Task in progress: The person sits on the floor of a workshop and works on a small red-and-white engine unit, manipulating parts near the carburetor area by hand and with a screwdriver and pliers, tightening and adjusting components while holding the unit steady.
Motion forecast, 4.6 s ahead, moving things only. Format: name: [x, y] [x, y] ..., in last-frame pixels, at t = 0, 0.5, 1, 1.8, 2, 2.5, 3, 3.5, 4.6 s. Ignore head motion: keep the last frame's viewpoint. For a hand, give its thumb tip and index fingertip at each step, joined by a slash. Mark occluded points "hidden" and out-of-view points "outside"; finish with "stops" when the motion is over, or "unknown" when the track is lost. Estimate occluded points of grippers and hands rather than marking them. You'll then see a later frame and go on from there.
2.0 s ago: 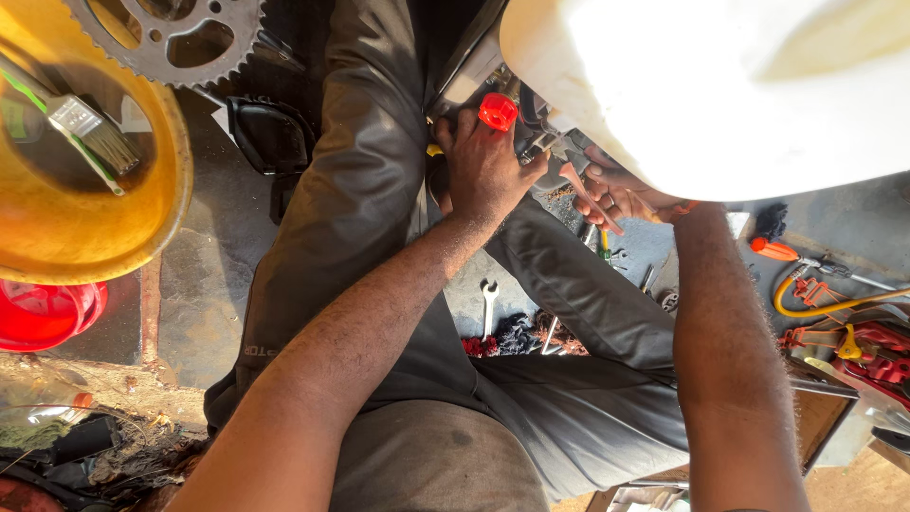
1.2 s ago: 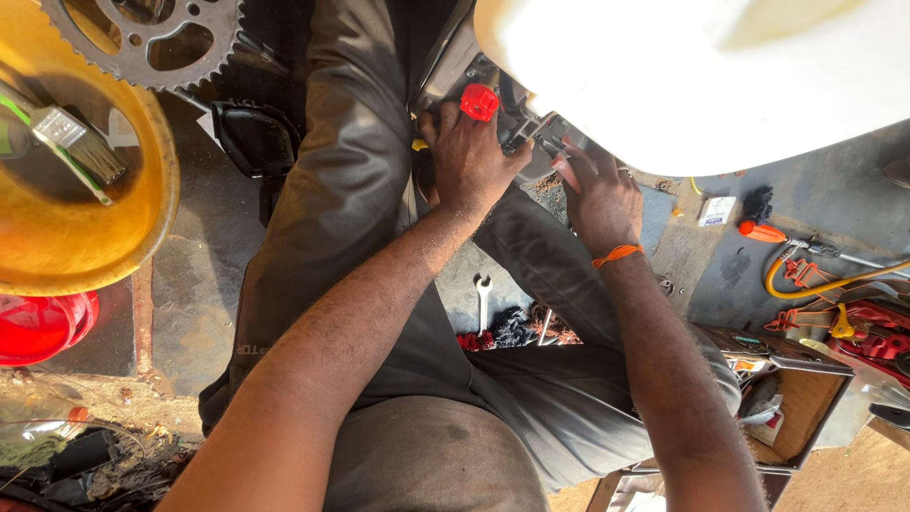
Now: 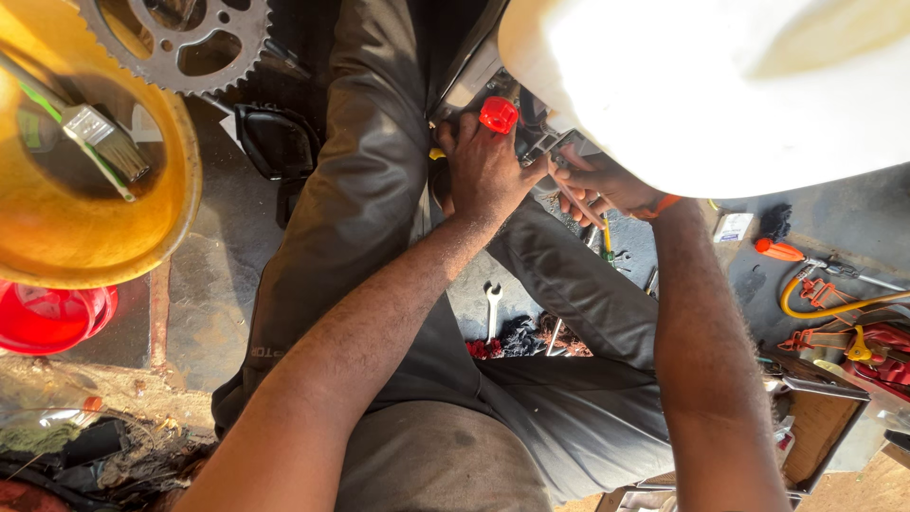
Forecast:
pliers with pinkish-red handles: [567, 189] [581, 182] [581, 179] [573, 184] [586, 174] [575, 178] [577, 177] [587, 172] [585, 177]
right hand: [565, 173]/[566, 191] [572, 190]/[582, 166] [572, 178]/[584, 155] [580, 158]/[577, 194] [576, 175]/[564, 177] [572, 180]/[581, 165] [570, 172]/[585, 155] [577, 177]/[585, 164] [570, 184]/[584, 171]

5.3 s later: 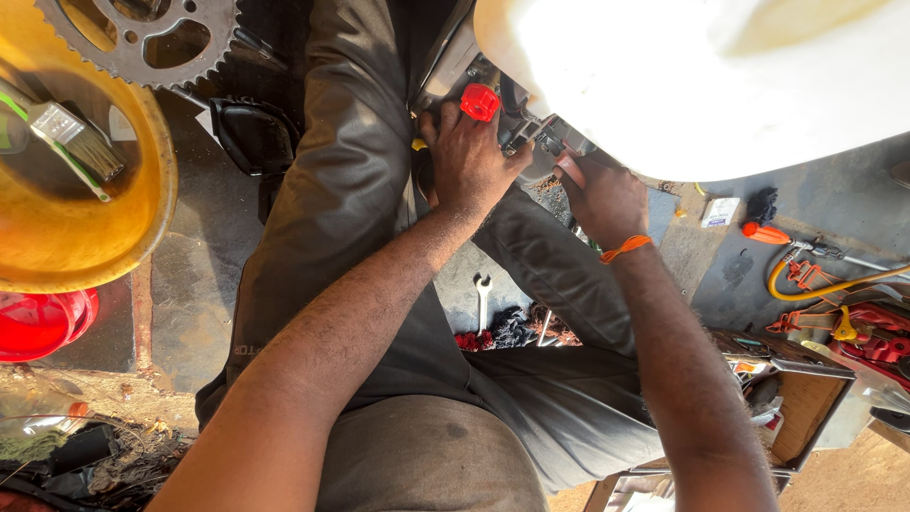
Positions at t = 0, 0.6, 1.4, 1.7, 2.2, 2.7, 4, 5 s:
right hand: [555, 173]/[567, 158] [555, 172]/[563, 152] [557, 168]/[566, 147] [552, 171]/[560, 163] [565, 167]/[560, 176] [552, 176]/[571, 181] [559, 186]/[560, 173] [563, 166]/[559, 166]

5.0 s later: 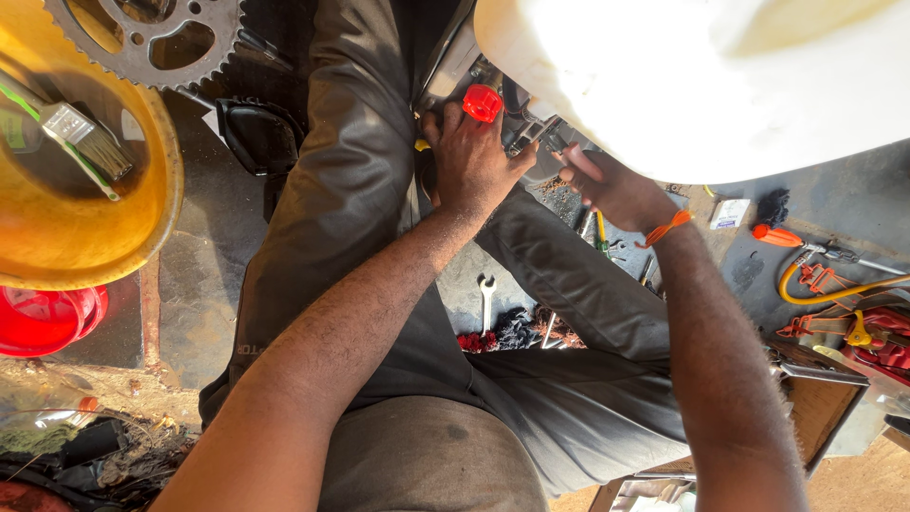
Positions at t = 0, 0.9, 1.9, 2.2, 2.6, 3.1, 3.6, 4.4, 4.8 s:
right hand: [568, 167]/[565, 166] [560, 187]/[581, 184] [561, 167]/[569, 155] [565, 169]/[569, 179] [559, 170]/[560, 179] [567, 181]/[576, 155] [568, 164]/[577, 150] [572, 163]/[576, 149] [572, 164]/[575, 177]

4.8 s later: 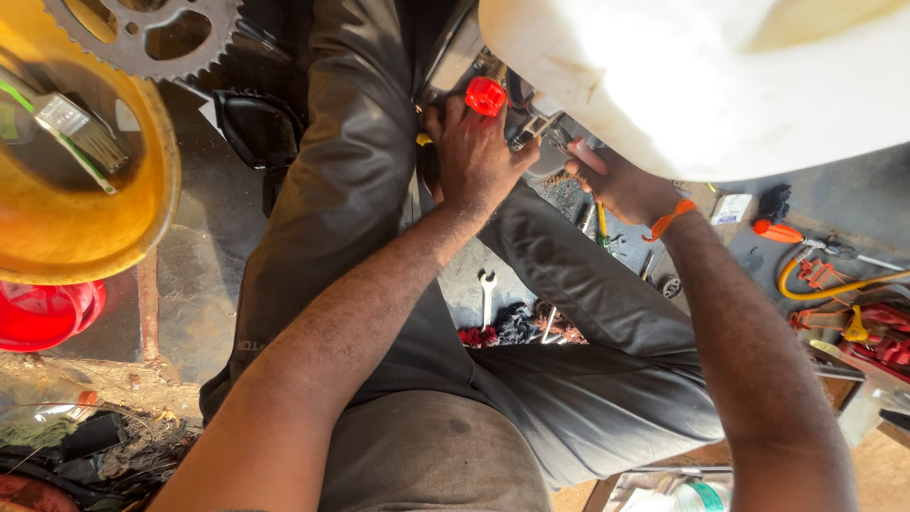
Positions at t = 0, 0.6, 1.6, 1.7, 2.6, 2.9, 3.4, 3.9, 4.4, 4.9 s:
right hand: [574, 159]/[576, 172] [553, 150]/[569, 179] [564, 164]/[574, 140] [567, 160]/[577, 137] [566, 168]/[576, 142] [564, 170]/[573, 146] [563, 162]/[572, 141] [562, 165]/[570, 142] [570, 180]/[564, 180] [569, 162]/[568, 176]

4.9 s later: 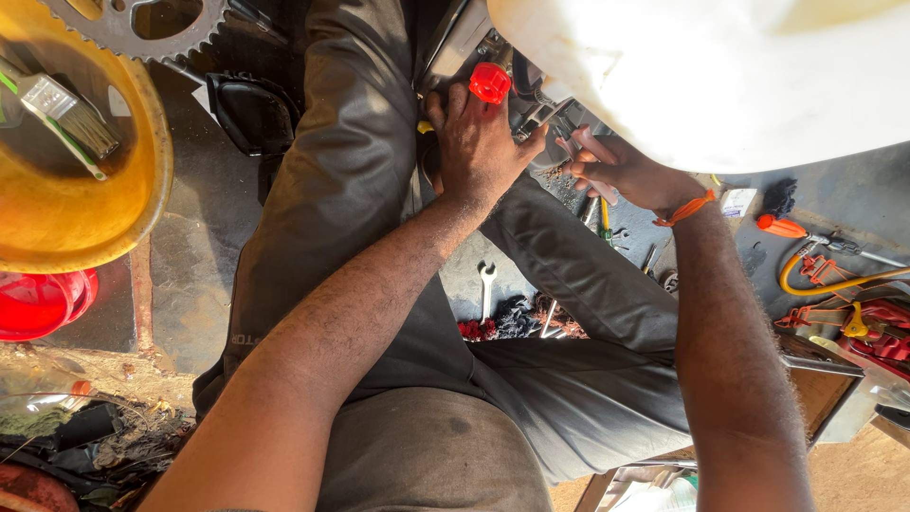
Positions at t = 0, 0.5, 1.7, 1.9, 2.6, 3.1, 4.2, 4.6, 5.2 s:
right hand: [573, 153]/[571, 167] [580, 137]/[576, 168] [566, 165]/[585, 172] [568, 161]/[572, 163] [575, 152]/[563, 149] [570, 167]/[585, 164] [574, 165]/[586, 160] [578, 153]/[592, 132] [579, 144]/[589, 130]

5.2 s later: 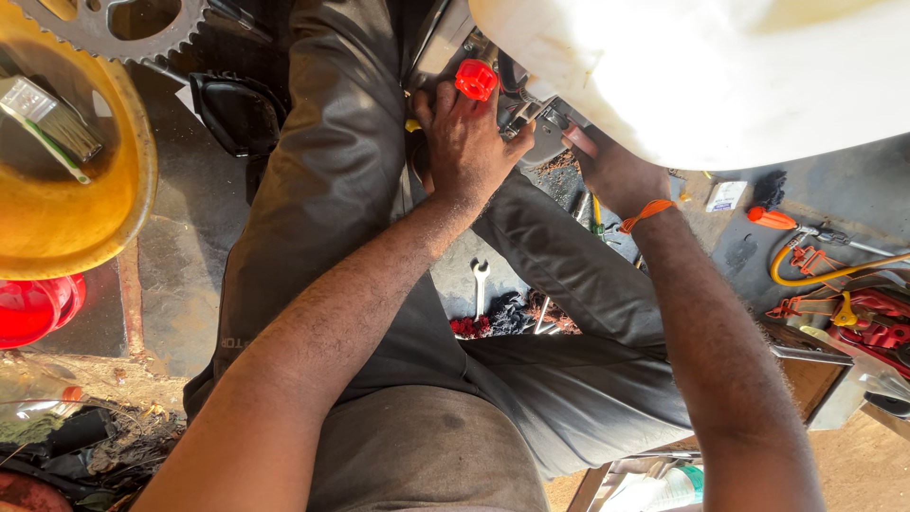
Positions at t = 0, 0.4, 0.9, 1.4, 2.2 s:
left hand: [530, 125]/[491, 88] [531, 127]/[492, 63] [531, 124]/[489, 93] [531, 123]/[492, 89] [525, 124]/[489, 83]
right hand: [569, 139]/[580, 125] [567, 145]/[583, 115] [556, 158]/[580, 167] [557, 143]/[574, 156] [553, 146]/[562, 127]

